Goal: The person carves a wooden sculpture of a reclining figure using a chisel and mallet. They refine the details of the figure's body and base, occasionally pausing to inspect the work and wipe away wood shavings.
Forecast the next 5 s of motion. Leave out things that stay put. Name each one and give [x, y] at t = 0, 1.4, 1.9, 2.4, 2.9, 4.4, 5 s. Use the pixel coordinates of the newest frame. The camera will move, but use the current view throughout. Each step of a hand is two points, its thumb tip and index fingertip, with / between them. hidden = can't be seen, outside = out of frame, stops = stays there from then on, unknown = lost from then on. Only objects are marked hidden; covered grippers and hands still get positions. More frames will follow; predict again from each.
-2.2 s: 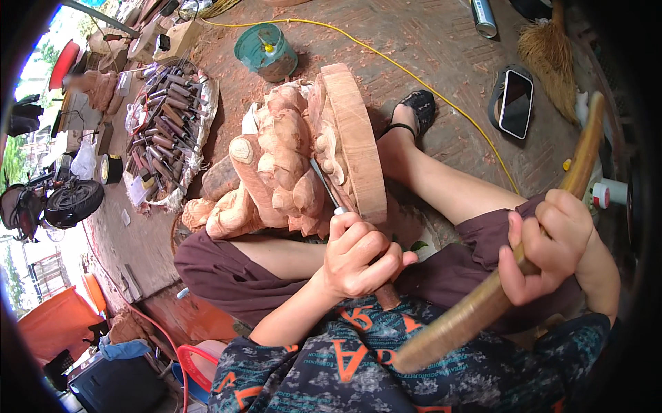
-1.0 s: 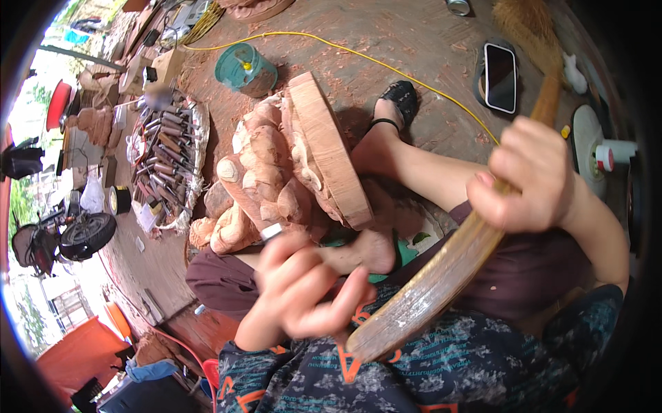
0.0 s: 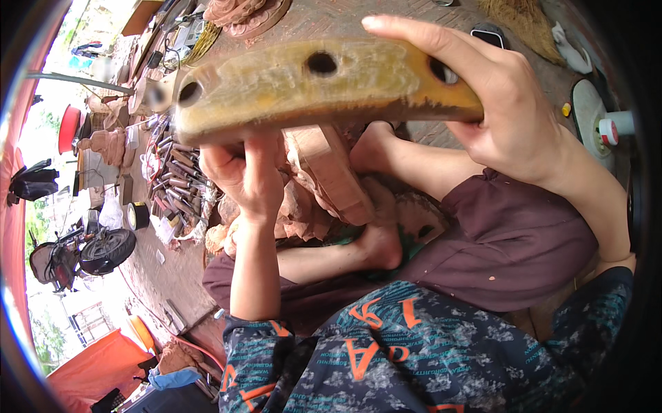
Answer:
wood-handled chisel: hidden [241, 77] [237, 121] [212, 90] [208, 93] [243, 69] [223, 75]
long curved wooden mallet: [341, 88] [433, 25] [386, 17] [360, 6] [373, 2] [424, 6] [417, 21]
left hand: [247, 116]/[243, 107] [249, 52]/[248, 63] [190, 73]/[193, 69] [207, 74]/[214, 75] [207, 76]/[214, 83] [239, 44]/[245, 52] [227, 43]/[236, 48]
right hand: [447, 86]/[373, 20] [356, 29]/[332, 2] [342, 37]/[334, 12] [296, 20]/[296, 5] [309, 25]/[269, 2] [382, 18]/outside [352, 19]/outside

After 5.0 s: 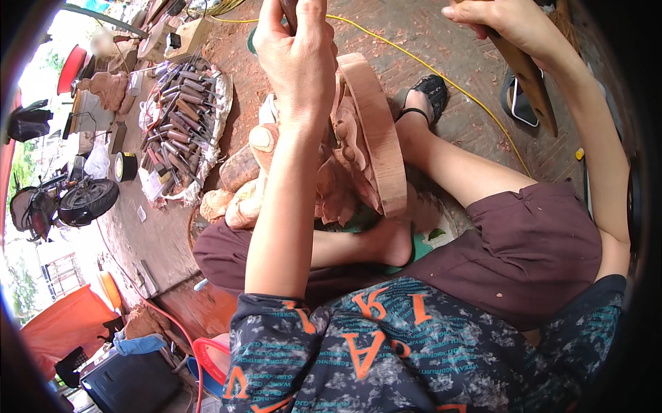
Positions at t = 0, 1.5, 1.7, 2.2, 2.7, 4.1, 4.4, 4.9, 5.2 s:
wood-handled chisel: [293, 19] [292, 20] [309, 74] [278, 23] [279, 32] [374, 214] [375, 213] [370, 207] [358, 226]
long curved wooden mallet: [502, 41] [494, 53] [498, 51] [461, 16] [453, 12] [521, 263] [516, 255] [522, 242] [522, 256]
left hand: outside [310, 5]/[309, 17] outside/[299, 0] [294, 2]/[290, 24] [296, 6]/[294, 23] [409, 249]/[402, 249] [414, 249]/[401, 250] [413, 242]/[400, 242] [409, 264]/[396, 266]
right hand: [447, 14]/outside [441, 35]/outside [446, 41]/outside [448, 24]/outside [445, 35]/outside [503, 236]/[482, 259] [508, 233]/[485, 253] [508, 235]/[494, 241] [508, 239]/[492, 247]

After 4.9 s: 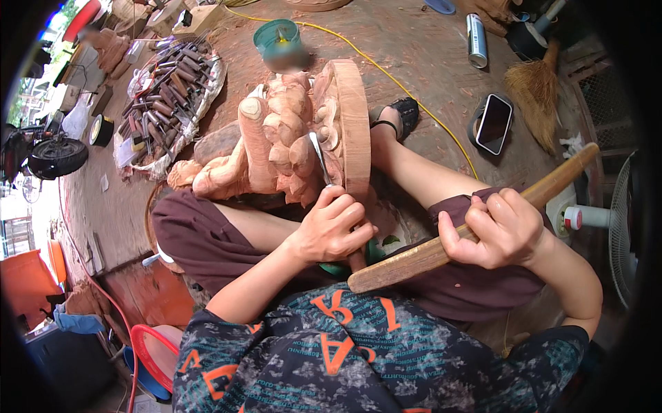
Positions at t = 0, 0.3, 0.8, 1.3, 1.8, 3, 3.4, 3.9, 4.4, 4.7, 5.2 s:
wood-handled chisel: [334, 196] [321, 208] [334, 207] [335, 203] [335, 202] [322, 189] [334, 186] [306, 181] [325, 197] [329, 194] [330, 187]
long curved wooden mallet: [481, 229] [481, 241] [486, 245] [485, 242] [480, 244] [465, 241] [470, 248] [472, 239] [466, 247] [475, 251] [465, 238]
left hand: [371, 236]/[359, 234] [367, 253]/[353, 251] [357, 250]/[355, 244] [361, 244]/[360, 238] [373, 241]/[369, 235] [365, 230]/[362, 220] [387, 227]/[388, 212] [379, 237]/[378, 221] [360, 236]/[360, 225] [360, 239]/[364, 223] [367, 230]/[368, 215]
right hand: [466, 224]/[453, 226] [467, 227]/[452, 230] [459, 236]/[438, 248] [455, 231]/[444, 236] [453, 242]/[438, 246] [458, 227]/[438, 224] [458, 231]/[449, 230] [480, 209]/[472, 199] [468, 222]/[454, 220] [469, 217]/[456, 230] [474, 209]/[460, 211]

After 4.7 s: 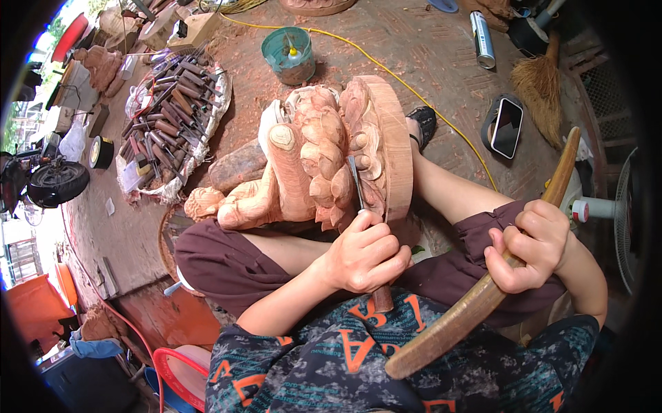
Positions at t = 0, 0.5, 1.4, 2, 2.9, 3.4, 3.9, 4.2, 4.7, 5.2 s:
wood-handled chisel: [366, 220] [368, 214] [399, 125] [412, 118] [413, 110] [414, 131] [411, 103] [400, 98] [419, 148] [419, 144]
long curved wooden mallet: [507, 271] [498, 258] [577, 93] [609, 104] [595, 84] [571, 68] [590, 80] [555, 76] [611, 122] [616, 137]
left hand: [399, 261]/[403, 248] [405, 253]/[408, 240] [507, 128]/[487, 54] [460, 108]/[434, 51] [455, 101]/[427, 65] [478, 122]/[443, 59] [461, 91]/[431, 51] [446, 94]/[409, 47] [481, 169]/[461, 108] [480, 148]/[460, 98]
right hand: [500, 238]/[492, 254] [504, 230]/[495, 236] [545, 136]/[554, 84] [555, 128]/[567, 57] [548, 132]/[557, 90] [539, 138]/[550, 111] [547, 134]/[562, 63] [544, 137]/[552, 94] [552, 141]/[569, 78] [551, 148]/[559, 100]

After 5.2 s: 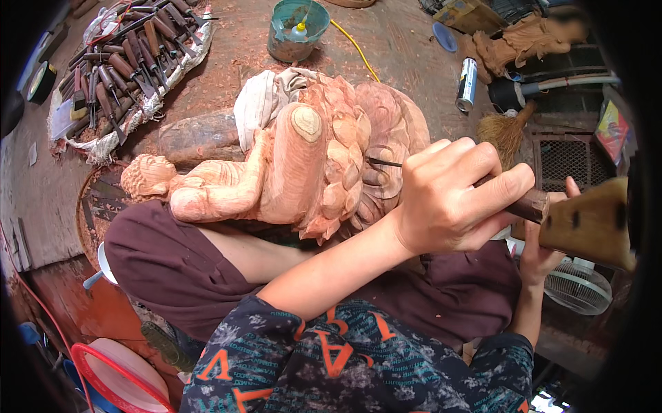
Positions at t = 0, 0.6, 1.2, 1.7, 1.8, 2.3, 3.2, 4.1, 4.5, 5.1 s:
wood-handled chisel: [460, 186] [460, 184] [460, 203] [458, 190] [407, 213] [360, 234] [358, 228] [359, 230] [371, 226] [358, 227]
long curved wooden mallet: [584, 222] [556, 203] [575, 234] [511, 196] [492, 217] [465, 290] [485, 295] [478, 300] [479, 284] [478, 303]
left hand: [505, 206]/[522, 172] [495, 204]/[516, 171] [490, 226]/[517, 199] [469, 221]/[476, 167] [445, 255]/[437, 177] [396, 286]/[390, 279] [396, 275]/[384, 270] [393, 275]/[383, 272] [397, 288]/[379, 275] [389, 279]/[376, 274]
right hand: [531, 210]/[552, 182] [517, 215]/[539, 188] [530, 212]/[551, 185] [515, 219]/[534, 185] [508, 221]/[529, 188] [473, 264]/[481, 255] [475, 279]/[479, 280] [472, 274]/[474, 289] [473, 273]/[474, 275] [473, 275]/[474, 293]

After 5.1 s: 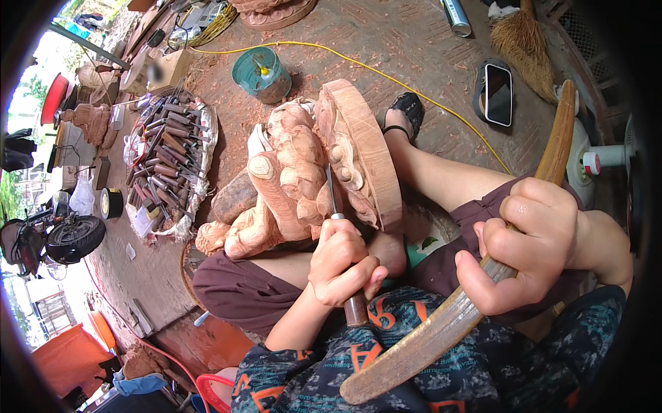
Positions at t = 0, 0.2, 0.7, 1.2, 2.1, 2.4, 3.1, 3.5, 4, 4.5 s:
wood-handled chisel: [339, 225] [337, 221] [334, 216] [337, 224] [332, 210] [329, 221] [340, 215] [338, 205] [340, 211] [341, 205]
long curved wooden mallet: [491, 277] [494, 280] [499, 290] [481, 283] [477, 269] [489, 280] [492, 293] [484, 251] [491, 265] [488, 257]
left hand: [390, 264]/[375, 262] [382, 259]/[370, 258] [377, 254]/[367, 251] [392, 277]/[372, 271] [385, 251]/[366, 243] [386, 274]/[367, 264] [390, 255]/[375, 251] [391, 232]/[378, 230] [409, 261]/[384, 251] [395, 236]/[383, 233]
right hand: [486, 238]/[469, 267] [494, 233]/[473, 258] [491, 250]/[483, 252] [484, 237]/[471, 256] [490, 226]/[469, 242] [491, 238]/[470, 261] [481, 259]/[465, 277] [490, 229]/[477, 225] [492, 222]/[478, 239] [503, 206]/[488, 229]

